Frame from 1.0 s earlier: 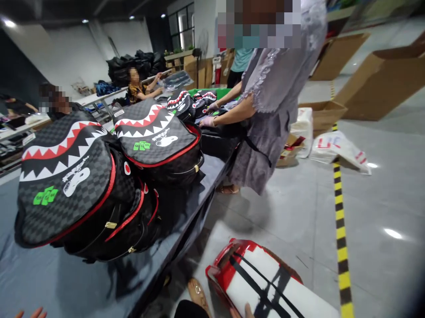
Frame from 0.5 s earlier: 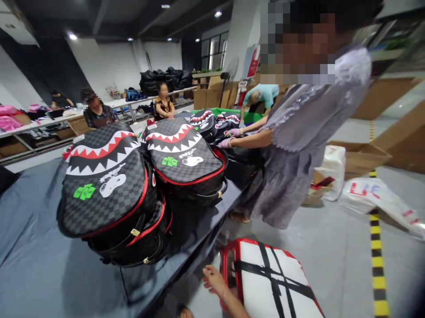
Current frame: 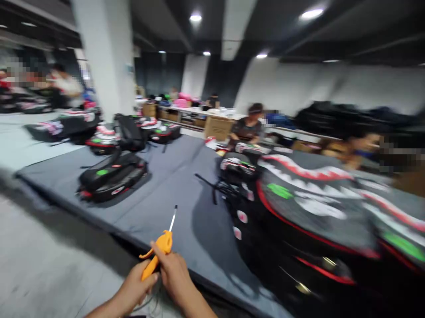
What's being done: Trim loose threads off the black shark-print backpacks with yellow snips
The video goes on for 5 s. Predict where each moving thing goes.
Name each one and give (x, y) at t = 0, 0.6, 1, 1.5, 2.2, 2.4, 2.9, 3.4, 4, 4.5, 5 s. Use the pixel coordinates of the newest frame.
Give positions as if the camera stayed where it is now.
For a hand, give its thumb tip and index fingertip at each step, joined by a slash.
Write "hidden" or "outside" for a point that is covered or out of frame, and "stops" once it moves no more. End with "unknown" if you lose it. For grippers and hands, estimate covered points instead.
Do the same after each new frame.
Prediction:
yellow-orange air blow gun: (158, 252) (125, 180) (146, 137) (127, 155) (120, 154) (113, 151) (125, 159) (132, 160) (124, 181) (112, 197) (115, 200)
black shark-print backpack: (112, 176) (112, 176) (112, 176) (109, 172) (106, 173) (107, 173) (110, 173) (111, 172) (106, 168) (113, 170) (112, 170)
left hand: (166, 275)/(159, 277) (122, 203)/(128, 194) (98, 173)/(95, 166) (100, 175)/(102, 169) (90, 170)/(96, 173) (91, 170)/(96, 174) (105, 188)/(109, 176) (98, 180)/(102, 181) (95, 171)/(98, 171) (94, 172)/(92, 174) (95, 172)/(93, 175)

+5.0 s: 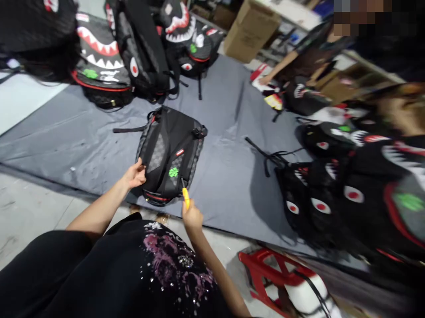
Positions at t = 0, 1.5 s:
yellow-orange air blow gun: (186, 197) (165, 212)
black shark-print backpack: (169, 155) (166, 144)
left hand: (141, 158)/(143, 166) (151, 165)/(152, 158)
right hand: (184, 202)/(187, 202) (165, 215)/(164, 218)

